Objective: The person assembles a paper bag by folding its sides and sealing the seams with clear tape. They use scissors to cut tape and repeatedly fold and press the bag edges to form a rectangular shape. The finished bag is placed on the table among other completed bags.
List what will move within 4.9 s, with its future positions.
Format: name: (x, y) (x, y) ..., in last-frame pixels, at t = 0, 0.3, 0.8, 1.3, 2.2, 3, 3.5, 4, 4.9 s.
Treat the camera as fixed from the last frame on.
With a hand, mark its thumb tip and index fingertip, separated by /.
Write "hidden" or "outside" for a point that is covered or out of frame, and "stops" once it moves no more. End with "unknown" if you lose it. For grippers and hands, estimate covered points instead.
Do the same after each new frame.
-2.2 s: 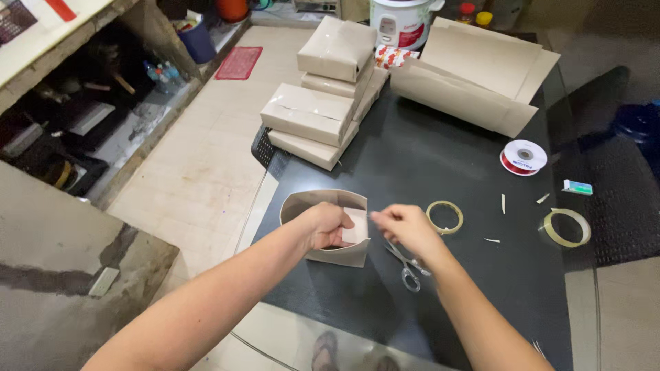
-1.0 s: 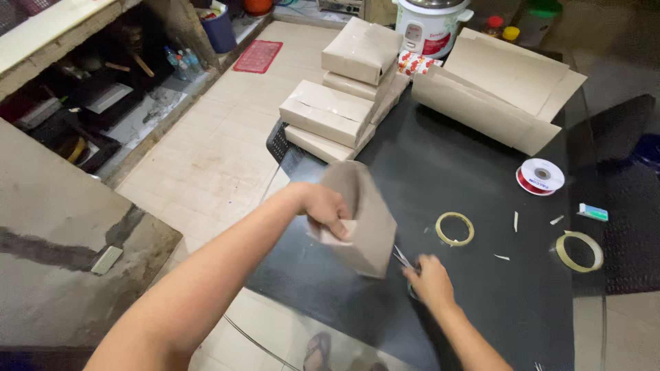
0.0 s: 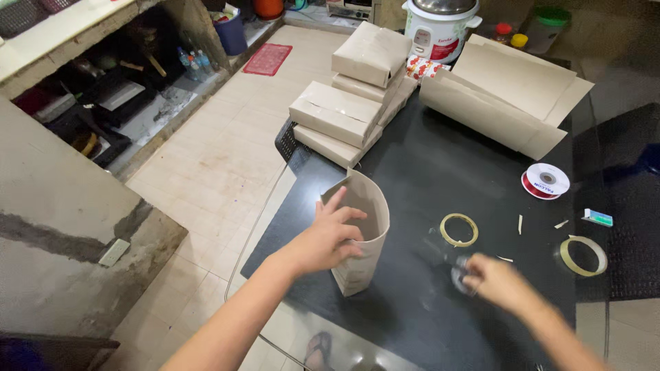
open-topped brown paper bag: (358, 235) (358, 237) (353, 239) (351, 241) (350, 240) (348, 243) (352, 234) (348, 221) (349, 224)
clear-handled scissors: (459, 270) (442, 216) (379, 231) (373, 229) (375, 223) (375, 225) (401, 204) (376, 219) (371, 213)
left hand: (359, 260)/(357, 247) (355, 249)/(353, 243) (362, 241)/(364, 227) (362, 239)/(364, 228) (366, 239)/(366, 227) (361, 242)/(356, 234) (350, 241)/(350, 232) (348, 238)/(348, 229) (352, 236)/(351, 227)
right hand: (462, 279)/(464, 265) (473, 243)/(462, 202) (419, 218)/(411, 205) (410, 222)/(402, 206) (409, 216)/(399, 201) (414, 209)/(402, 192) (447, 199)/(417, 175) (405, 205)/(406, 193) (390, 198)/(394, 190)

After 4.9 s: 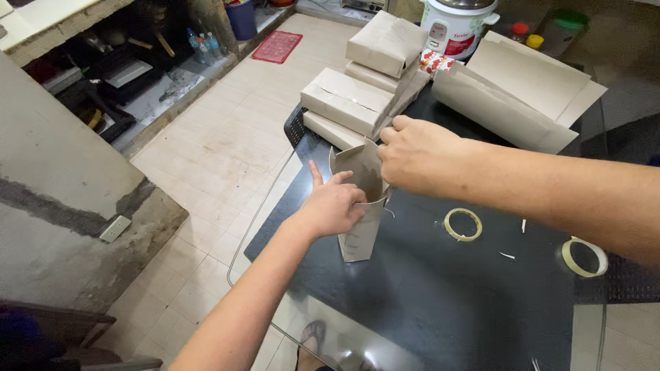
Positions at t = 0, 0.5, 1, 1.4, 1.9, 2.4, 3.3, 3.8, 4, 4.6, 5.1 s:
open-topped brown paper bag: (360, 204) (362, 202) (362, 204) (353, 202) (355, 200) (356, 203) (345, 205) (329, 200) (330, 205) (336, 210) (326, 202)
clear-handled scissors: (389, 189) (397, 184) (399, 181) (396, 175) (426, 258) stops
left hand: (362, 216)/(361, 207) (373, 198)/(373, 200) (377, 198)/(372, 198) (368, 191)/(365, 193) (367, 195)/(361, 191) (370, 203)/(367, 208) (364, 177)/(359, 176) (314, 216)/(312, 197) (316, 208)/(313, 201) (321, 213)/(332, 194) (318, 231)/(322, 193)
right hand: (407, 177)/(410, 170) (410, 174)/(415, 167) (410, 168)/(409, 165) (425, 166)/(425, 156) (426, 273)/(440, 262) (385, 225)/(377, 211) (367, 219)/(370, 203) (360, 210)/(364, 212) (361, 207)/(369, 217) (364, 207)/(378, 198) (331, 227)/(332, 201)

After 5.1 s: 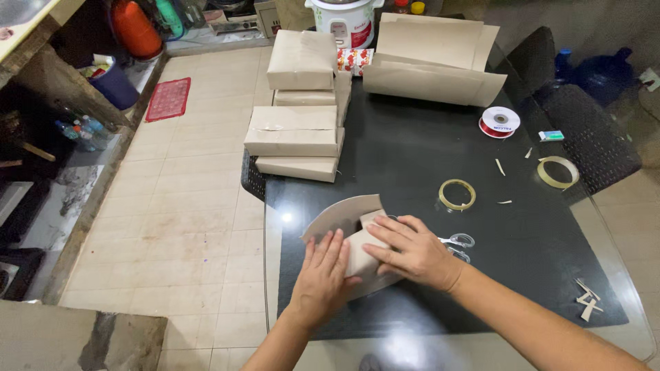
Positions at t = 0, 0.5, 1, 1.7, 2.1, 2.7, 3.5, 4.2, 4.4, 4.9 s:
thin roll of clear tape: (457, 195) (457, 195) (457, 195) (457, 195) (457, 195) (457, 195) (455, 192) (470, 198) (475, 189) (475, 196)
left hand: (362, 279)/(347, 240) (363, 279)/(356, 254) (371, 276)/(362, 247) (372, 276)/(369, 255) (369, 231)/(360, 230) (360, 273)/(353, 238) (423, 270)/(403, 246) (457, 217)/(434, 191) (461, 213)/(459, 207) (440, 220)/(439, 221)
right hand: (381, 271)/(370, 246) (372, 270)/(361, 249) (397, 255)/(393, 227) (395, 262)/(385, 252) (397, 227)/(397, 218) (408, 227)/(400, 212) (460, 205)/(456, 197) (507, 206)/(499, 206) (514, 196)/(504, 197) (505, 202)/(495, 199)

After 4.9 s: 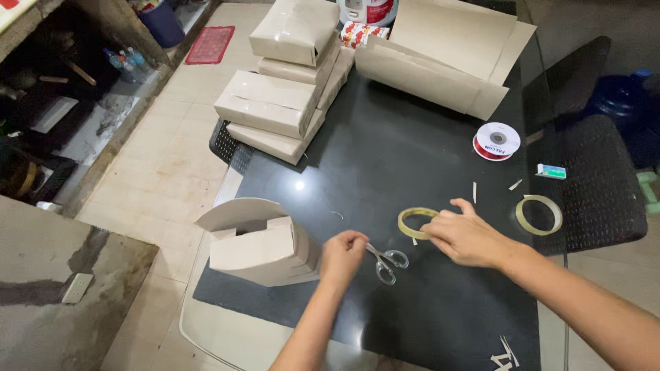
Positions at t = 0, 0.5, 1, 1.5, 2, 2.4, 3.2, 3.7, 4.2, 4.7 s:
open-topped brown paper bag: (261, 245) (261, 245) (261, 245) (261, 245) (261, 245) (261, 245) (268, 250) (276, 258) stops
clear-handled scissors: (383, 259) (383, 259) (400, 270) (410, 289) (399, 277) (394, 283) stops
thin roll of clear tape: (420, 223) (414, 210) (410, 217) stops
left hand: (361, 239)/(363, 239) (369, 259)/(377, 265) (355, 251)/(374, 265) (355, 247)/(372, 260) (355, 249)/(370, 261) (327, 254)/(352, 249) (271, 244)/(259, 226) (280, 267)/(282, 239) (279, 261)/(288, 241) (279, 256)/(288, 237)
right hand: (431, 240)/(424, 233) (410, 223)/(406, 214) (409, 289)/(415, 270) (418, 295)/(413, 303) (405, 288)/(411, 283) (390, 261)/(378, 259) (327, 227)/(322, 223) (278, 261)/(276, 242) (280, 256)/(275, 245) (263, 257)/(259, 250)

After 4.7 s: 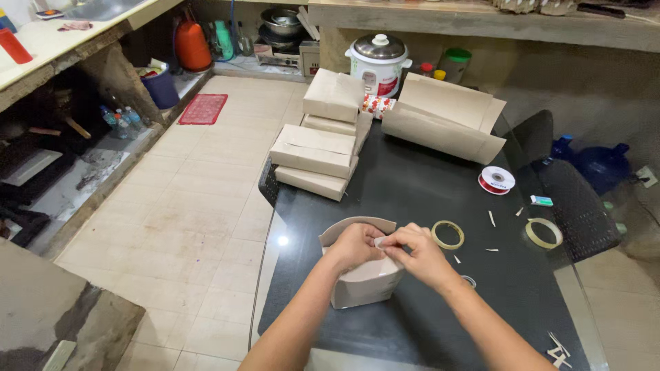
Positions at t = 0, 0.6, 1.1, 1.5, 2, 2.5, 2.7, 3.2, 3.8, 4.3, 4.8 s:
open-topped brown paper bag: (363, 266) (363, 267) (366, 267) (365, 267) (359, 266) (359, 266) (348, 260) (346, 258) (345, 263) stops
left hand: (384, 257)/(385, 243) (385, 262)/(386, 247) (389, 260)/(377, 234) (390, 261)/(378, 232) (386, 250)/(388, 248) (393, 229)/(381, 236) (382, 226)/(369, 232) (399, 241)/(370, 217) (434, 277)/(424, 273) (424, 261)/(419, 263) (421, 263)/(410, 267)
right hand: (386, 251)/(382, 246) (388, 256)/(383, 229) (387, 252)/(387, 243) (385, 250)/(388, 249) (390, 268)/(389, 249) (421, 270)/(427, 250) (464, 252)/(466, 245) (459, 255)/(453, 241) (458, 254)/(453, 248) (456, 242)/(448, 236) (445, 242)/(446, 236)

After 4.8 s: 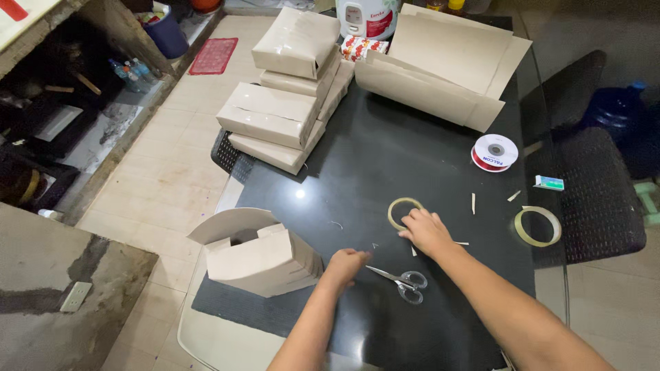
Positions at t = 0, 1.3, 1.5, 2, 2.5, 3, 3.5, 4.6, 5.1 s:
open-topped brown paper bag: (258, 256) (258, 256) (258, 256) (258, 256) (272, 258) (279, 256) stops
clear-handled scissors: (400, 281) (381, 267) (386, 272) (376, 276) (364, 282) (348, 291) stops
left hand: (367, 254)/(360, 255) (356, 256)/(357, 262) (356, 259)/(356, 265) (329, 271)/(329, 273) (209, 262)/(212, 247) (235, 279)/(224, 249) (229, 279)/(225, 254) (223, 275)/(222, 253) (222, 276)/(221, 255)
right hand: (400, 232)/(404, 225) (386, 272)/(386, 281) (392, 281)/(396, 278) (367, 274)/(353, 273) (277, 232)/(274, 231) (250, 255)/(250, 252) (226, 266)/(228, 261) (229, 262)/(247, 240) (234, 259)/(246, 258)

